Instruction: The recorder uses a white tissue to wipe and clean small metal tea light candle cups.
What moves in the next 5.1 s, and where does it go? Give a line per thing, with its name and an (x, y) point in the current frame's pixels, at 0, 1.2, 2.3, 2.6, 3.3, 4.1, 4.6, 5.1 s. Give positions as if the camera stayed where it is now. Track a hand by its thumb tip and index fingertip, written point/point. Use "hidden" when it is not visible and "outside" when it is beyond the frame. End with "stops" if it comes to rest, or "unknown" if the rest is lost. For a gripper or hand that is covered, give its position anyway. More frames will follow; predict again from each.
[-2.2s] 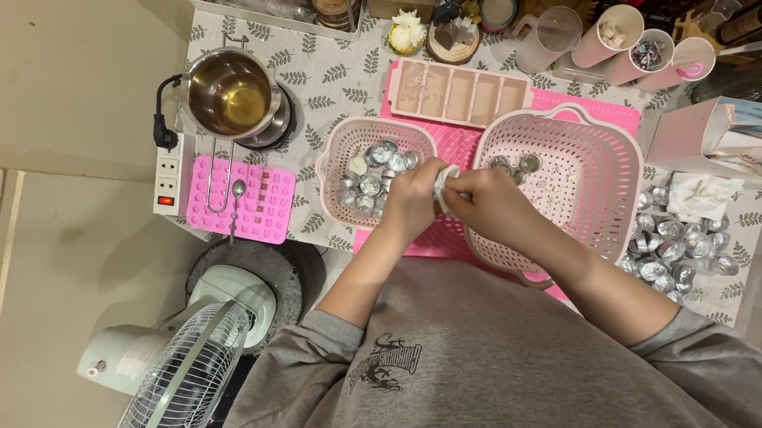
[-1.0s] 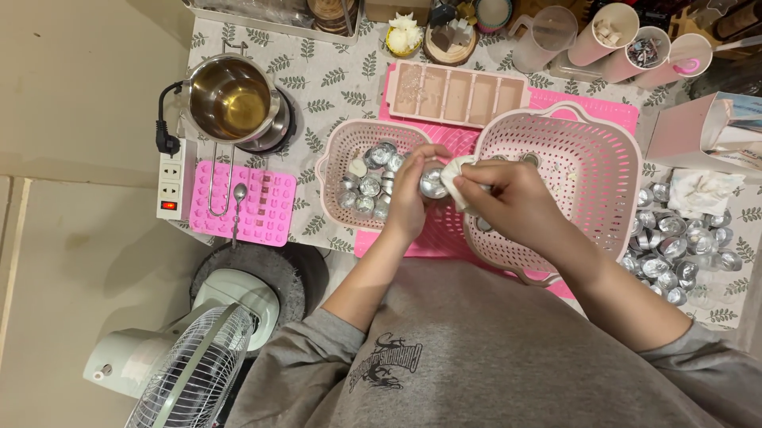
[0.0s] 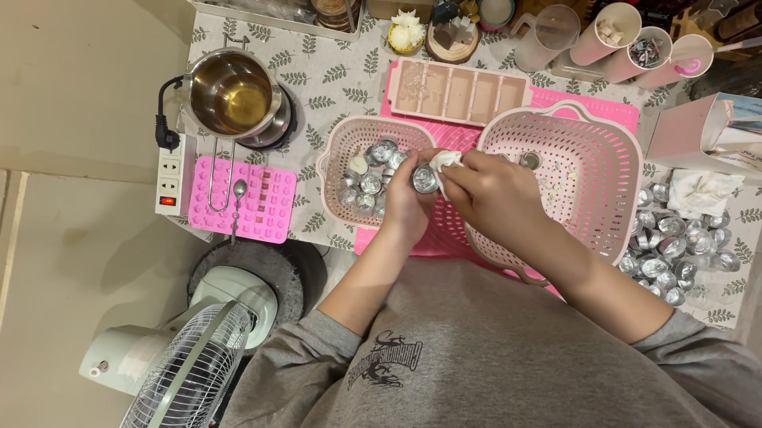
white tissue: (445, 164) (445, 196) (434, 198) (452, 191) (474, 191) (502, 191) (575, 201) (594, 205)
small metal tea light cup: (425, 178) (427, 183) hidden hidden (436, 168) (490, 186) (518, 195) (553, 198)
left hand: (410, 153)/(439, 151) (426, 163)/(455, 145) (429, 161)/(450, 143) (428, 162)/(456, 149) (412, 154)/(439, 129) (468, 141)/(504, 147) (509, 151)/(523, 164) (551, 191)/(568, 180)
right hand: (445, 180)/(445, 173) (444, 184)/(443, 197) (436, 197)/(433, 215) (450, 181)/(452, 193) (545, 208)/(536, 199) (506, 208)/(503, 197) (573, 206)/(565, 201) (604, 211)/(604, 201)

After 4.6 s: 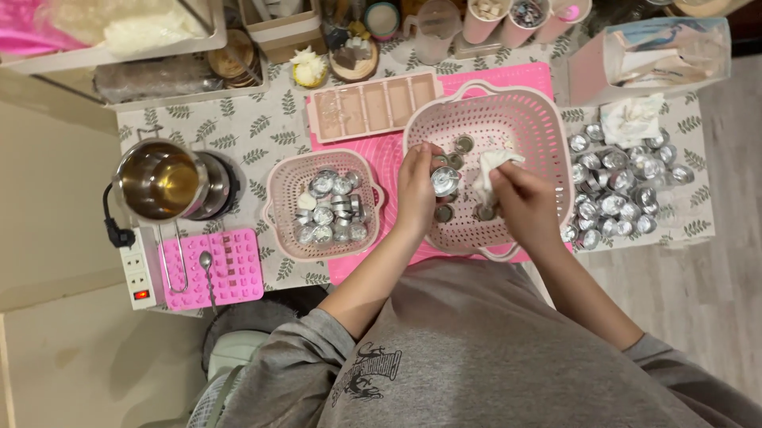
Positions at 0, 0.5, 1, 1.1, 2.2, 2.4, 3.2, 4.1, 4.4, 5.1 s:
white tissue: (494, 170) (517, 167) (506, 153) (495, 156) (516, 145) (495, 155) (501, 171) (470, 174) (474, 167) (471, 148)
small metal tea light cup: (444, 182) (473, 175) (485, 178) (479, 178) (506, 174) (494, 181) hidden hidden hidden (475, 169)
left hand: (419, 146)/(438, 152) (468, 169)/(480, 154) (480, 170)/(470, 180) (474, 168)/(467, 177) (458, 162)/(465, 154) (466, 159)/(478, 156) (478, 168)/(473, 177) (464, 180)/(466, 163) (468, 175)/(464, 156) (460, 147)/(469, 161)
right hand: (494, 176)/(487, 173) (527, 169)/(524, 160) (515, 170)/(507, 160) (517, 175)/(506, 164) (512, 179)/(506, 181) (496, 186)/(488, 191) (503, 183)/(505, 176) (481, 174)/(486, 175) (484, 166)/(485, 162) (502, 153)/(500, 151)

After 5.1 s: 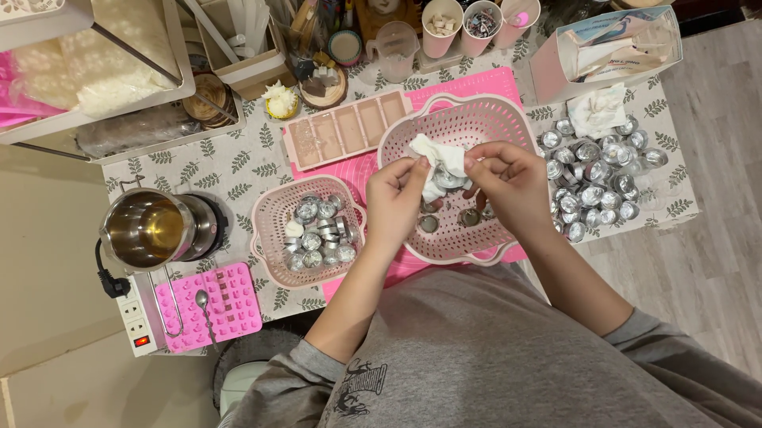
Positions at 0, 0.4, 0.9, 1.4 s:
small metal tea light cup: (445, 181) (443, 181) (444, 198) (447, 191)
right hand: (468, 163)/(467, 161) (461, 181)/(466, 151) (450, 200)/(443, 178) (454, 175)/(460, 170)

